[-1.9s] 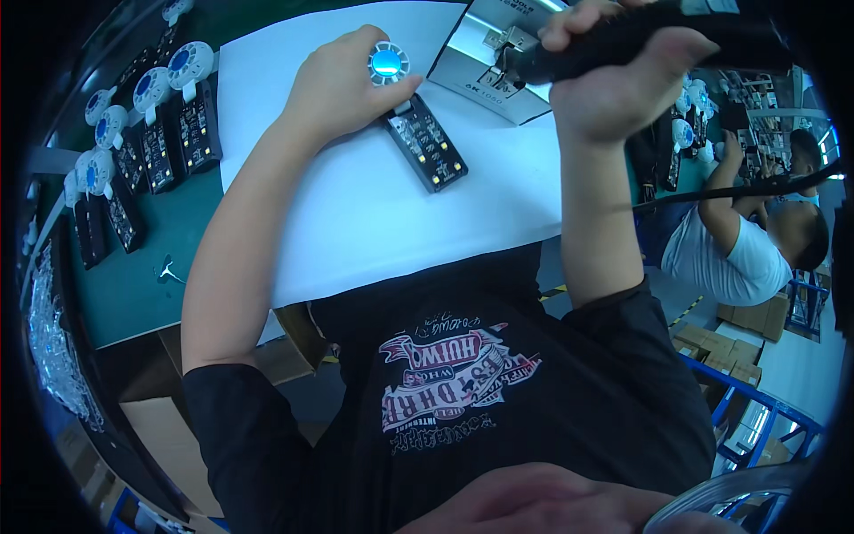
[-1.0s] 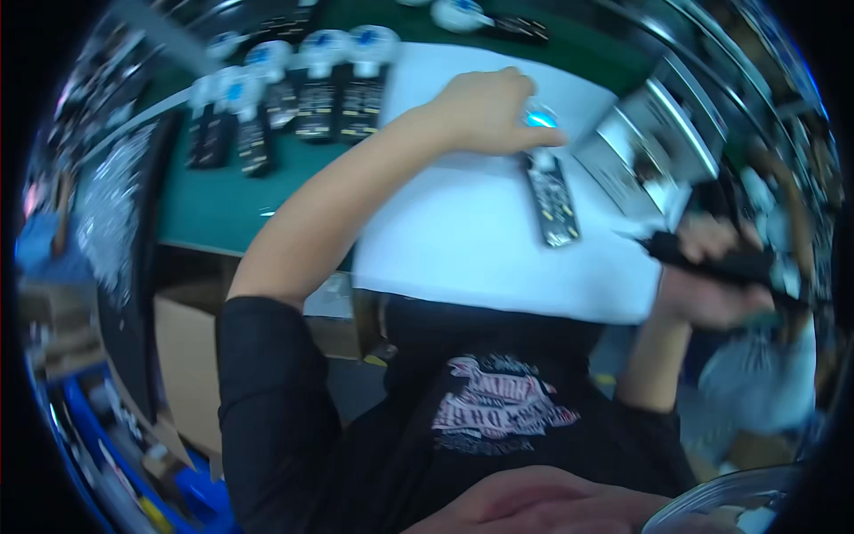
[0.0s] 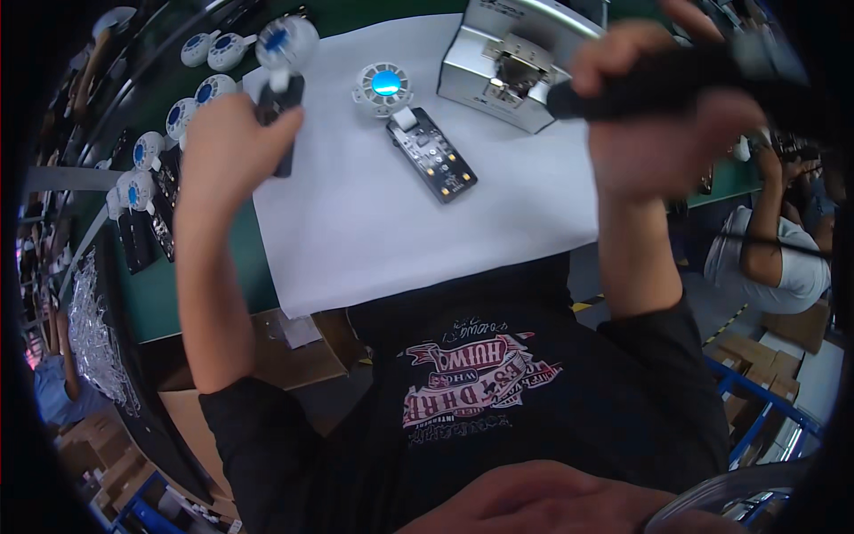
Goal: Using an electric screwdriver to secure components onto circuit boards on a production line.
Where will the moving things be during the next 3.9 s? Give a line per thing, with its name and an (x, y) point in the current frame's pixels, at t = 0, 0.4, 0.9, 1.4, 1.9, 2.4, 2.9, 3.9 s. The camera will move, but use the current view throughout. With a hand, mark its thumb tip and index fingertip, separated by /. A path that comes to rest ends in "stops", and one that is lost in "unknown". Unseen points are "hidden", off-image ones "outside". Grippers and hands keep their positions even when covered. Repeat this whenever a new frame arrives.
black electric screwdriver: (681, 87) (593, 34) (621, 53) (598, 131) (622, 132) (651, 230) (676, 168) (587, 81)
mini fan with exposed circuit board: (414, 131) (414, 131) (431, 140) (430, 146) (427, 138) (267, 23) (256, 29) hidden
mini fan with exposed circuit board: (280, 93) (293, 127) (293, 127) (293, 127) (293, 127) (293, 127) (364, 171) (436, 163)
left hand: (296, 103)/(254, 126) (404, 84)/(365, 49) (434, 103)/(392, 70) (435, 100)/(389, 80) (427, 99)/(385, 73) (263, 7)/(233, 22) (405, 134)/(391, 86) (445, 126)/(417, 93)
right hand: (754, 159)/(663, 9) (621, 25)/outside (688, 45)/outside (699, 184)/(568, 66) (714, 176)/(609, 79) (672, 266)/(648, 178) (728, 215)/(653, 115) (665, 81)/(560, 21)

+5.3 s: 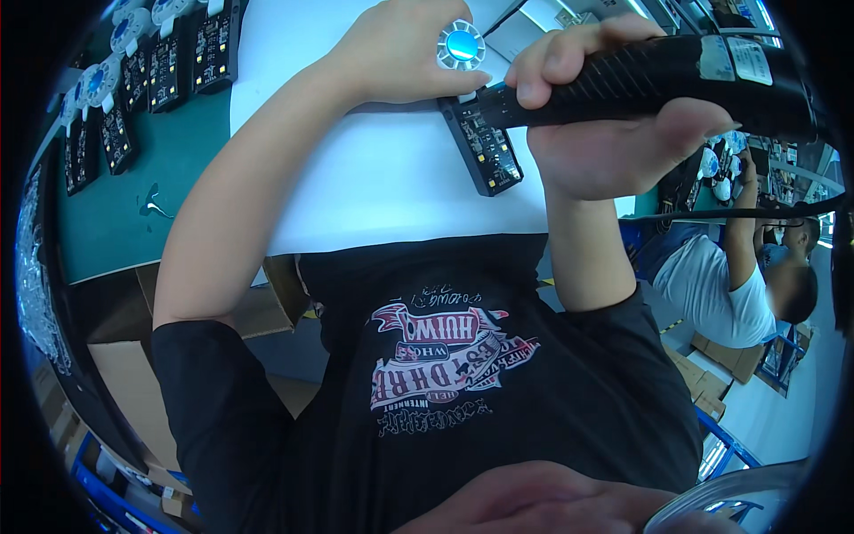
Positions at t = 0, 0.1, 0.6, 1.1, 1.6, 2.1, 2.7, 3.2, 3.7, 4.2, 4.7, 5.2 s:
black electric screwdriver: (640, 84) (638, 70) (727, 65) (673, 148) (743, 121) (690, 122) (671, 153) (674, 126) (677, 227) (688, 190) (742, 122) (682, 105)
mini fan with exposed circuit board: (474, 112) (478, 110) (459, 99) (455, 93) (445, 94) (449, 74) (446, 76) (443, 77) outside outside outside hidden
mini fan with exposed circuit board: (215, 33) (215, 33) (215, 33) (215, 33) (215, 33) (215, 33) (215, 33) (215, 33) (215, 33) (260, 30) (466, 103) (481, 115)
left hand: (477, 75)/(457, 30) (477, 76)/(458, 31) (457, 68)/(438, 25) (452, 57)/(430, 17) (448, 62)/(429, 19) (442, 40)/outside unknown
right hand: (727, 115)/(623, 12) (723, 101)/(607, 4) (781, 143)/(738, 37) (732, 215)/(665, 91) (789, 164)/(712, 35) (743, 183)/(680, 46) (720, 232)/(656, 78) (737, 217)/(691, 94) (675, 266)/(670, 178) (688, 228)/(668, 146) (775, 181)/(727, 50) (745, 177)/(665, 40)

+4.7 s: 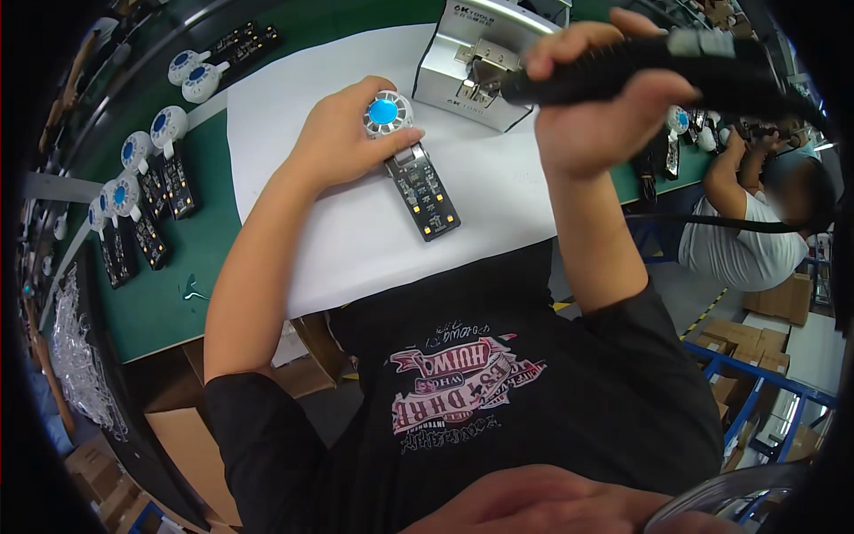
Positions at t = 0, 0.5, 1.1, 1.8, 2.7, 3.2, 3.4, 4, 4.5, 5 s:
black electric screwdriver: (640, 69) (568, 90) (606, 63) (516, 90) (687, 98) (567, 100) (532, 104) (527, 109) (650, 60) (597, 90)
left hand: (416, 137)/(392, 100) (436, 135)/(402, 100) (427, 135)/(395, 101) (422, 125)/(388, 90) (421, 130)/(387, 99) (426, 124)/(391, 90) (421, 120)/(386, 95) (427, 116)/(389, 93) (415, 115)/(376, 88) (412, 114)/(373, 84)
right hand: (694, 107)/(602, 6) (659, 123)/(528, 38) (700, 126)/outside (590, 75)/(456, 43) (754, 144)/(699, 13) (695, 155)/(527, 23) (668, 147)/(484, 29) (660, 169)/(470, 50) (720, 141)/(650, 4) (695, 153)/(578, 22)

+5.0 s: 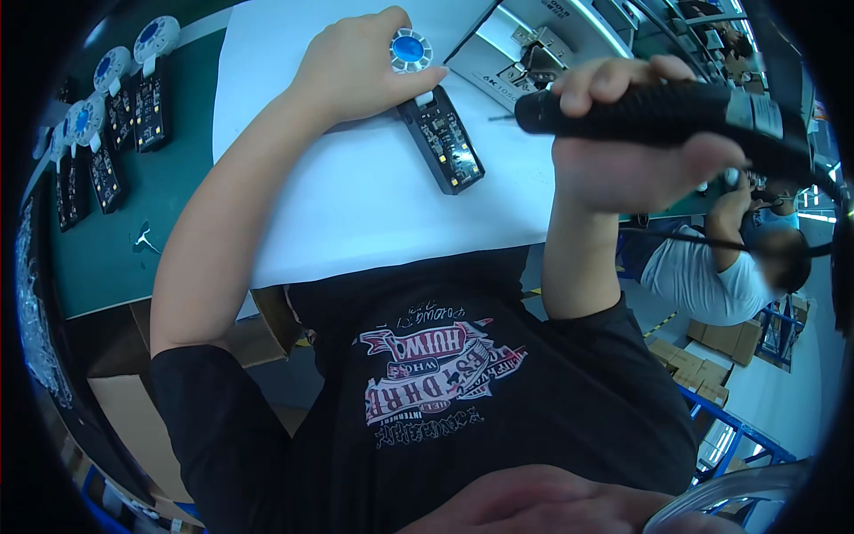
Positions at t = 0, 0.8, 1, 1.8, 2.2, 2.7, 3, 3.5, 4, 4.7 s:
black electric screwdriver: (660, 115) (633, 154) (637, 156) (632, 169) (701, 117) (649, 137) (626, 159) (633, 143) (644, 212) (640, 235)
mini fan with exposed circuit board: (432, 113) (425, 112) (426, 110) (428, 108) (429, 104) (423, 99) (422, 103) (414, 97) hidden hidden
left hand: (436, 74)/(399, 34) (427, 73)/(393, 31) (427, 69)/(392, 30) (428, 63)/(389, 32) (419, 69)/(385, 31) (426, 58)/(390, 22) (422, 56)/(386, 26) (411, 56)/(377, 22) outside (185, 36)/(170, 22)
right hand: (726, 200)/(667, 51) (695, 219)/(628, 109) (695, 218)/(633, 110) (694, 248)/(627, 114) (724, 198)/(682, 52) (716, 208)/(650, 56) (691, 244)/(612, 87) (698, 215)/(640, 99) (653, 258)/(631, 165) (651, 284)/(641, 194)

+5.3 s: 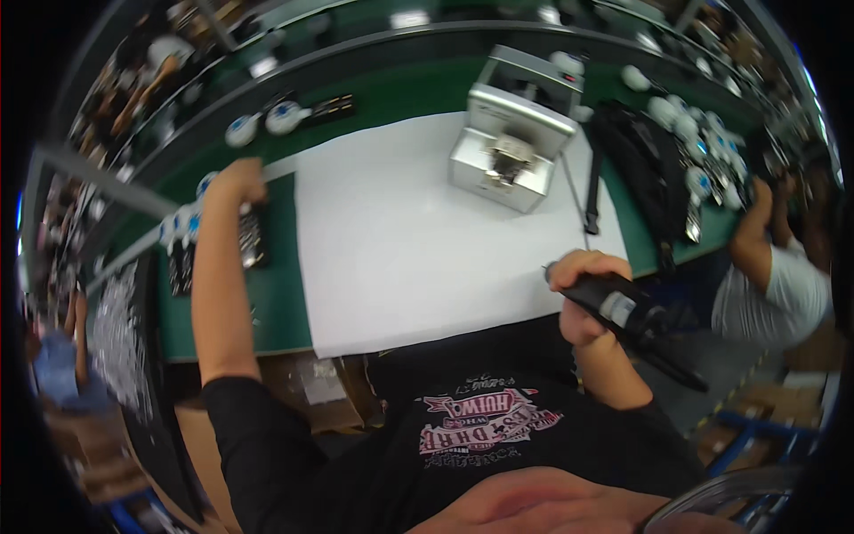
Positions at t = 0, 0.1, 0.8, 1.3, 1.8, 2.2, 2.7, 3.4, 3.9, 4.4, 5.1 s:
black electric screwdriver: (607, 296) (608, 292) (635, 154) (577, 167) (553, 197) (596, 138) (544, 208) (597, 176) (586, 202) (600, 219) (611, 169)
mini fan with exposed circuit board: (250, 216) (252, 222) (456, 236) (462, 237) (458, 234) (457, 233) (454, 228) (455, 228) (446, 216) stops
left hand: (265, 199)/(259, 179) (274, 201)/(268, 176) (467, 207)/(450, 176) (469, 208)/(451, 176) (470, 203)/(449, 176) (465, 202)/(444, 175) (464, 198)/(441, 170) (464, 198)/(441, 173) (450, 187)/(425, 162) stops
right hand: (591, 335)/(593, 255) (592, 329)/(593, 249) (678, 182)/(595, 104) (643, 171)/(552, 114) (616, 227)/(528, 156) (658, 179)/(582, 92) (623, 249)/(523, 153) (654, 213)/(564, 121) (661, 243)/(565, 146) (675, 271)/(599, 153) (673, 219)/(601, 116)

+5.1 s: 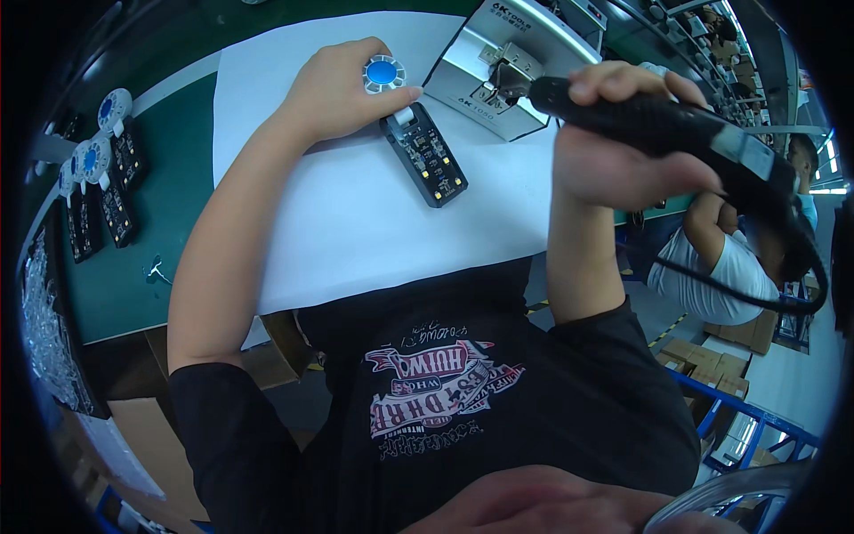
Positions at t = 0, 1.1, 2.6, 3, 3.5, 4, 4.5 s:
black electric screwdriver: (667, 131) (709, 119) (612, 177) (607, 172) (626, 51) (607, 181) (590, 198)
right hand: (715, 208)/(677, 75) (741, 193)/(739, 93) (690, 241)/(623, 112) (679, 237)/(606, 111) (724, 109)/(635, 3) (686, 256)/(607, 101) (660, 270)/(587, 124)

